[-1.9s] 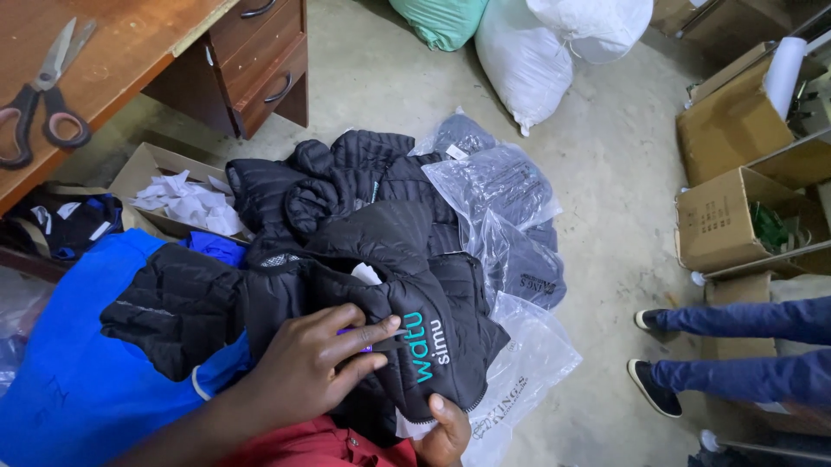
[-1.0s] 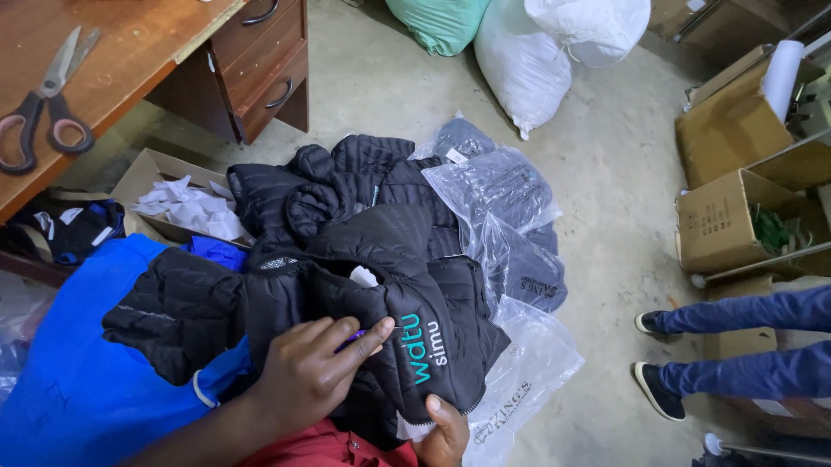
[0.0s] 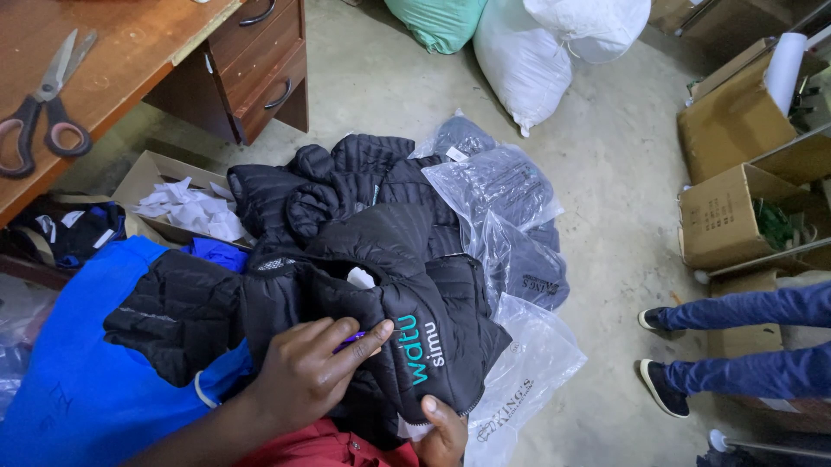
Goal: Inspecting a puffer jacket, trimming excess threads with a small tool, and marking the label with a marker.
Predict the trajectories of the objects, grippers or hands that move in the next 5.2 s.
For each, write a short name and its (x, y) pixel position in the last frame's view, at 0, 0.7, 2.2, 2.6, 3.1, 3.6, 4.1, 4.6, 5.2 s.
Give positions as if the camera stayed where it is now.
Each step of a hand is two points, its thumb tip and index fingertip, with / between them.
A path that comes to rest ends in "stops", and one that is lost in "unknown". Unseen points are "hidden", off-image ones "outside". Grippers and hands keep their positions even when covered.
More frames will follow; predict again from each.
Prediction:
black puffer jacket with watu simu logo: (388, 315) (387, 314) (362, 311) (404, 300) (415, 337) (402, 332) (401, 325) (399, 327) (392, 329)
small purple thread snips: (355, 339) (346, 329) (328, 342) (313, 180) (377, 303) (356, 341) (354, 361) (386, 351) (361, 334)
left hand: (358, 354)/(390, 324) (364, 339)/(372, 303) (354, 348)/(361, 352) (357, 195)/(368, 193) (398, 324)/(405, 323) (369, 342)/(377, 347) (362, 362)/(389, 335) (390, 356)/(395, 344) (369, 339)/(372, 338)
right hand: (426, 408)/(439, 341) (425, 404)/(443, 341) (413, 256)/(383, 253) (491, 243)/(510, 246) (448, 392)/(411, 371) (435, 399)/(429, 389) (437, 381)/(424, 379) (434, 380)/(424, 374) (407, 397)/(405, 381)

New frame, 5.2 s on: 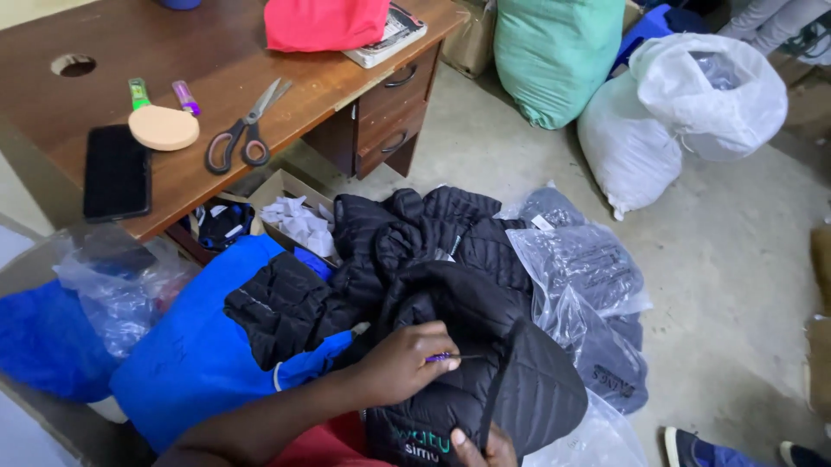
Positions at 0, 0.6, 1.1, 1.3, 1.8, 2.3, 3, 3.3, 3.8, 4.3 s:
black puffer jacket with watu simu logo: (465, 363) (476, 356) (480, 353) (490, 355) (488, 365) (486, 358) (486, 354) stops
small purple thread snips: (444, 357) (426, 357) (429, 344) (430, 335) (449, 362) (446, 403) (449, 393) (457, 385) (452, 382) (439, 383)
left hand: (451, 364)/(453, 364) (448, 374)/(450, 360) (450, 356)/(452, 331) (435, 348)/(444, 321) (458, 371)/(470, 325) (456, 410)/(475, 376) (459, 406)/(475, 379) (455, 402)/(472, 381) (455, 391)/(470, 380) (447, 402)/(466, 384)
right hand: (460, 437)/(460, 421) (559, 413)/(529, 395) (498, 396)/(487, 372) (515, 394)/(492, 374) (485, 412)/(480, 380) (506, 401)/(501, 375) (515, 402)/(504, 379) (517, 404)/(507, 381) (471, 417)/(493, 381) (479, 421)/(494, 380)

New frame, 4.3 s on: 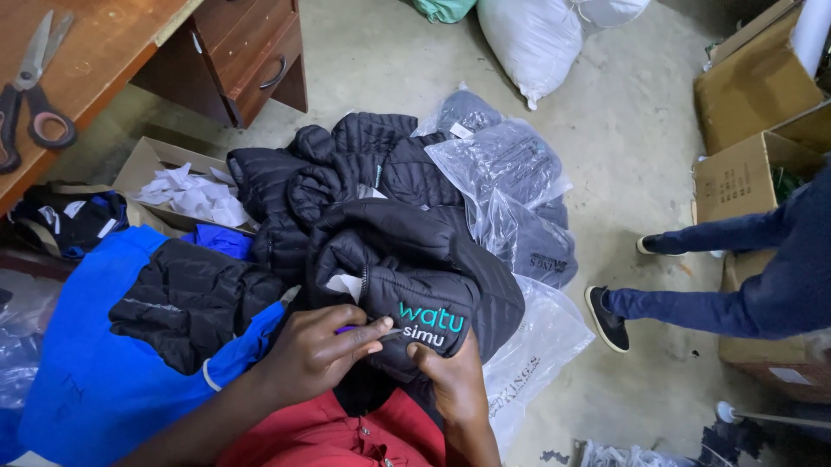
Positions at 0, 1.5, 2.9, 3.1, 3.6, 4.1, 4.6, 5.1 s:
right hand: (415, 353)/(422, 310) (416, 352)/(424, 310) (409, 355)/(420, 311) (409, 354)/(420, 312) (408, 355)/(422, 310) (411, 353)/(411, 317) stops

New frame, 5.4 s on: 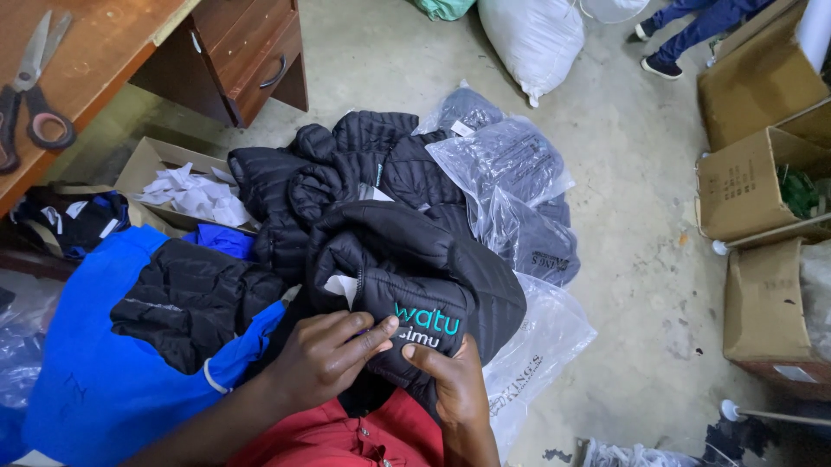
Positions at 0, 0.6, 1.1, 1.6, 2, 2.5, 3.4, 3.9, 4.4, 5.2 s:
small purple thread snips: (364, 335) (364, 334) (387, 339) (386, 339) (387, 336) (380, 346) (374, 340) (348, 331) (350, 335) (352, 337)
left hand: (383, 343)/(396, 322) (382, 344)/(395, 322) (390, 357)/(396, 328) (390, 354)/(396, 323) (392, 353)/(396, 321) (388, 348)/(398, 325) (374, 358)/(382, 328) (359, 363)/(379, 337) (362, 365)/(379, 343) (360, 367)/(376, 350)
right hand: (411, 357)/(409, 323) (412, 357)/(410, 322) (435, 323)/(420, 311) (433, 319)/(421, 306) (435, 321)/(420, 305) (434, 322)/(419, 308) (416, 328)/(401, 323) (400, 344)/(390, 351) stops

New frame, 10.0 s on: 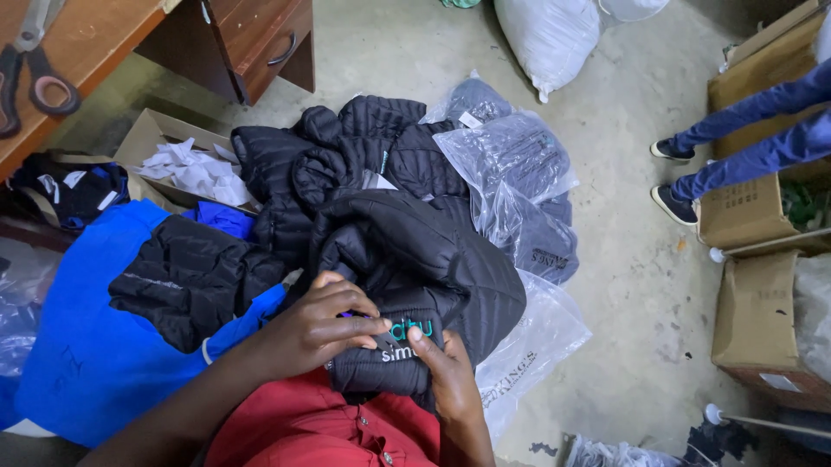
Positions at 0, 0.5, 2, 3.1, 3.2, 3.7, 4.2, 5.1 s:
left hand: (371, 348)/(385, 331) (375, 358)/(394, 334) (378, 348)/(390, 335) outside outside/(11, 146) (366, 293)/(376, 273) (391, 329)/(381, 313) (387, 324)/(374, 320)
right hand: (415, 336)/(408, 337) (425, 325)/(393, 327) (423, 327)/(397, 340) (380, 370)/(370, 345) (380, 368)/(372, 338) (406, 355)/(405, 340) (418, 326)/(410, 327) (402, 331)/(396, 337)

